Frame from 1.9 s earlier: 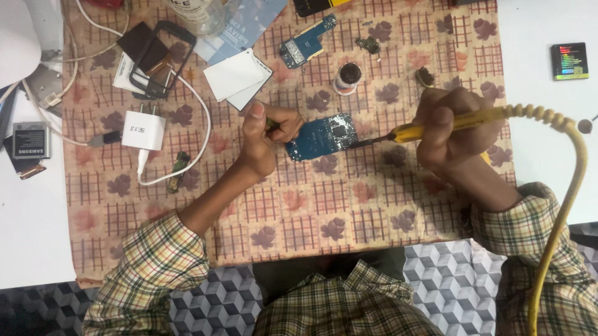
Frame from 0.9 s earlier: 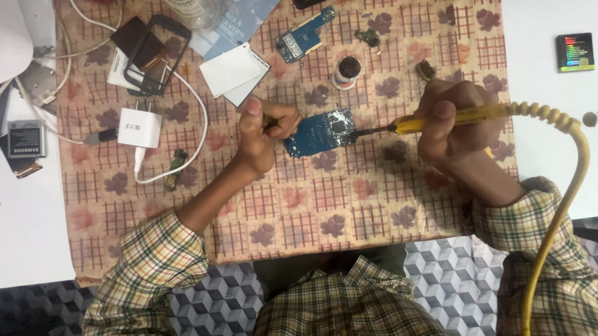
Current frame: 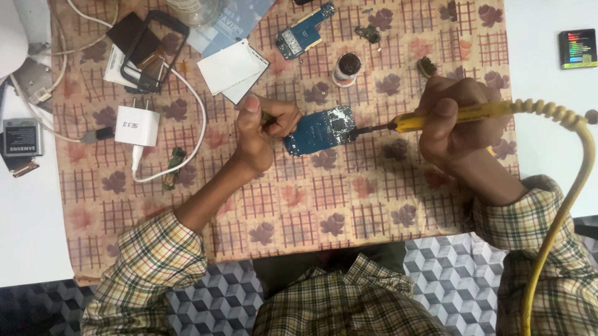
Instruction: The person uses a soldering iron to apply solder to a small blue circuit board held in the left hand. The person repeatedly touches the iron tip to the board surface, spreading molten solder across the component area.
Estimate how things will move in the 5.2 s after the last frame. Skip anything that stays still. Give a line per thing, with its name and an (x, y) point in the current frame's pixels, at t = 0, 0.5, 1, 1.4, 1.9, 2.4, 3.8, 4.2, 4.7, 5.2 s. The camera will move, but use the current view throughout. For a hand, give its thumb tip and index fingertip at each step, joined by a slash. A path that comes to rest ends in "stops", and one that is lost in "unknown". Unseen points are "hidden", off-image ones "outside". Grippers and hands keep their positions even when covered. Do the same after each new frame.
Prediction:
yellow soldering iron: (452, 116) (457, 116) (442, 123) (448, 118) (440, 122) (439, 125) (464, 109) (434, 101) (440, 83) (476, 94)
small white jar of solder paste: (347, 70) (347, 70) (347, 70) (347, 70) (347, 70) (347, 70) (347, 70) (350, 66) (346, 75) (339, 87)
right hand: (448, 98)/(471, 91) (451, 94)/(455, 101) (433, 104)/(435, 117) (447, 100)/(443, 119) (435, 111)/(437, 118) (433, 114)/(445, 103) (471, 95)/(455, 90) (416, 87)/(419, 96) (428, 67)/(428, 72) (488, 72)/(469, 75)

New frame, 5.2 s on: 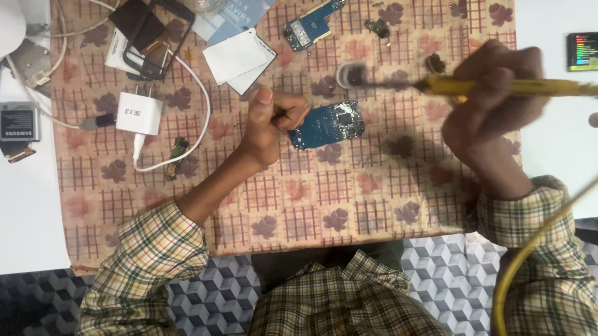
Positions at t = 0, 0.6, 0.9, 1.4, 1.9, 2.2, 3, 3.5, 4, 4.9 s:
yellow soldering iron: (491, 87) (495, 90) (502, 89) (508, 105) (458, 113) (460, 113) (466, 108) (458, 116) (455, 107) (451, 113)
small white jar of solder paste: (351, 76) (388, 93) (378, 96) (359, 80) stops
right hand: (505, 64)/(483, 67) (519, 69)/(499, 78) (528, 68)/(538, 67) (536, 107)/(515, 98) (461, 102)/(471, 103) (458, 103)/(470, 103) (467, 96)/(461, 93) (459, 105)/(469, 97) (461, 94)/(464, 95) (451, 109)/(452, 109)

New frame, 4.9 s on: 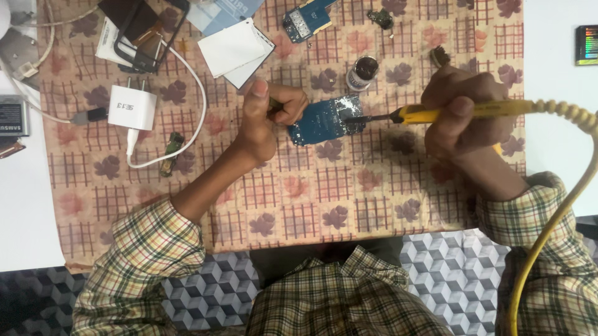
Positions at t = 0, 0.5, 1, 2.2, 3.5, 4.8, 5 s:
yellow soldering iron: (458, 111) (468, 113) (464, 100) (471, 74) (474, 87) (467, 91) (469, 85)
small black and yellow screwdriver: (275, 105) (273, 106) (271, 105) (269, 102) (272, 106) (267, 99) (267, 92)
left hand: (253, 81)/(269, 116) (251, 83)/(267, 117) (245, 82)/(267, 115) (245, 80)/(264, 110) (243, 83)/(268, 111) (233, 87)/(300, 82) (228, 87)/(296, 99)
right hand: (458, 106)/(459, 107) (464, 102)/(473, 100) (463, 81)/(461, 98) (478, 52)/(455, 64) (479, 68)/(485, 63) (450, 73)/(458, 86) (453, 65)/(467, 87)

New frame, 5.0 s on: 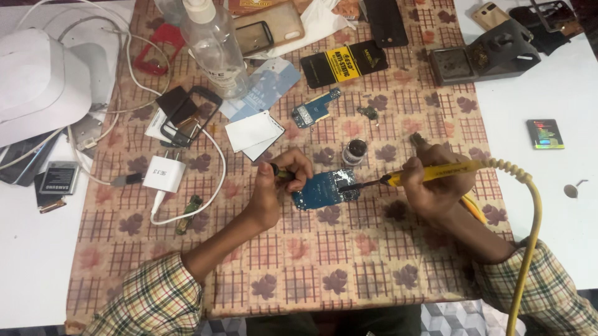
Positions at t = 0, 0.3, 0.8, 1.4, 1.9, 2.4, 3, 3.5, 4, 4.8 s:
yellow soldering iron: (428, 174) (430, 178) (431, 179) (425, 187) (428, 196) (423, 192) (433, 189) (423, 188) (420, 188) (420, 183)
small white jar of solder paste: (354, 153) (354, 153) (354, 153) (354, 153) (275, 153) (214, 153) (203, 154) (195, 156) stops
small black and yellow screwdriver: (282, 174) (287, 176) (290, 176) (270, 136) (349, 154) (194, 156) (198, 168) (252, 140) (256, 144) (261, 155)
left hand: (258, 166)/(302, 182) (266, 170)/(301, 191) (267, 172)/(303, 192) (302, 136)/(300, 141) (361, 168)/(378, 119) (223, 163)/(218, 137) (206, 189)/(246, 155) (238, 124)/(251, 157) (239, 127)/(258, 161) (242, 139)/(265, 170)
right hand: (414, 160)/(427, 174) (413, 182)/(433, 184) (414, 162)/(426, 180) (408, 171)/(440, 160) (412, 176)/(424, 193) (410, 170)/(415, 175) (415, 169)/(421, 189) (401, 172)/(417, 190) (400, 171)/(415, 189) (404, 167)/(412, 185)

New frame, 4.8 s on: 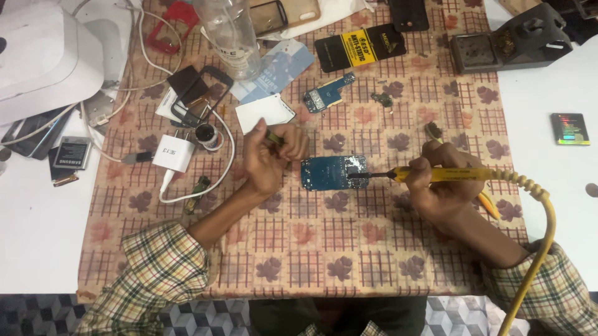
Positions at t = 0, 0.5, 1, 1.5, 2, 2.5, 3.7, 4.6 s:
yellow soldering iron: (437, 175) (435, 170) (435, 172) (435, 173) (433, 171) (433, 169) (434, 170) (425, 182)
small black and yellow screwdriver: (275, 138) (284, 136) (287, 142) (289, 142) (293, 142) (294, 143) (300, 145) (305, 148)
left hand: (256, 120)/(277, 154) (260, 120)/(290, 147) (265, 128)/(296, 151) (269, 127)/(298, 151) (278, 133)/(302, 154) (280, 134)/(302, 155) (285, 136)/(306, 156) (301, 151)/(315, 167)
right hand: (421, 156)/(428, 176) (418, 155)/(420, 165) (417, 155)/(424, 172) (414, 157)/(421, 174) (414, 155)/(420, 167) (413, 155)/(420, 172) (409, 155)/(410, 167) (399, 161)/(420, 181)

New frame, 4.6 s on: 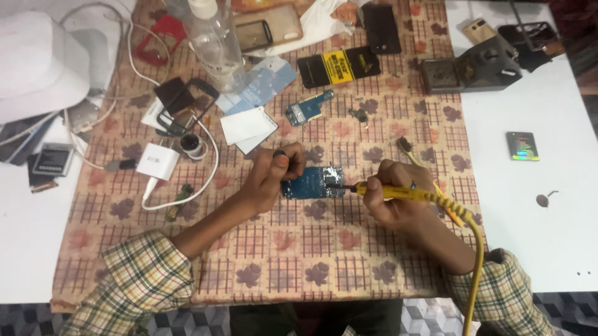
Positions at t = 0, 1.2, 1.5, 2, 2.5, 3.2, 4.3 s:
yellow soldering iron: (391, 191) (396, 179) (397, 178) (399, 176) stops
small black and yellow screwdriver: (281, 160) (281, 159) (281, 158) (279, 157) (279, 158) (283, 166) (284, 172)
left hand: (277, 163)/(291, 178) (281, 161)/(293, 177) (281, 161)/(293, 177) (279, 160)/(291, 178) (276, 162)/(290, 178) (278, 174)/(292, 181) (280, 180)/(291, 184)
right hand: (368, 173)/(387, 191) (376, 165)/(386, 177) (379, 165)/(390, 178) (380, 165)/(389, 177) (382, 162)/(389, 174) (385, 162)/(392, 174) (380, 164)/(384, 170)

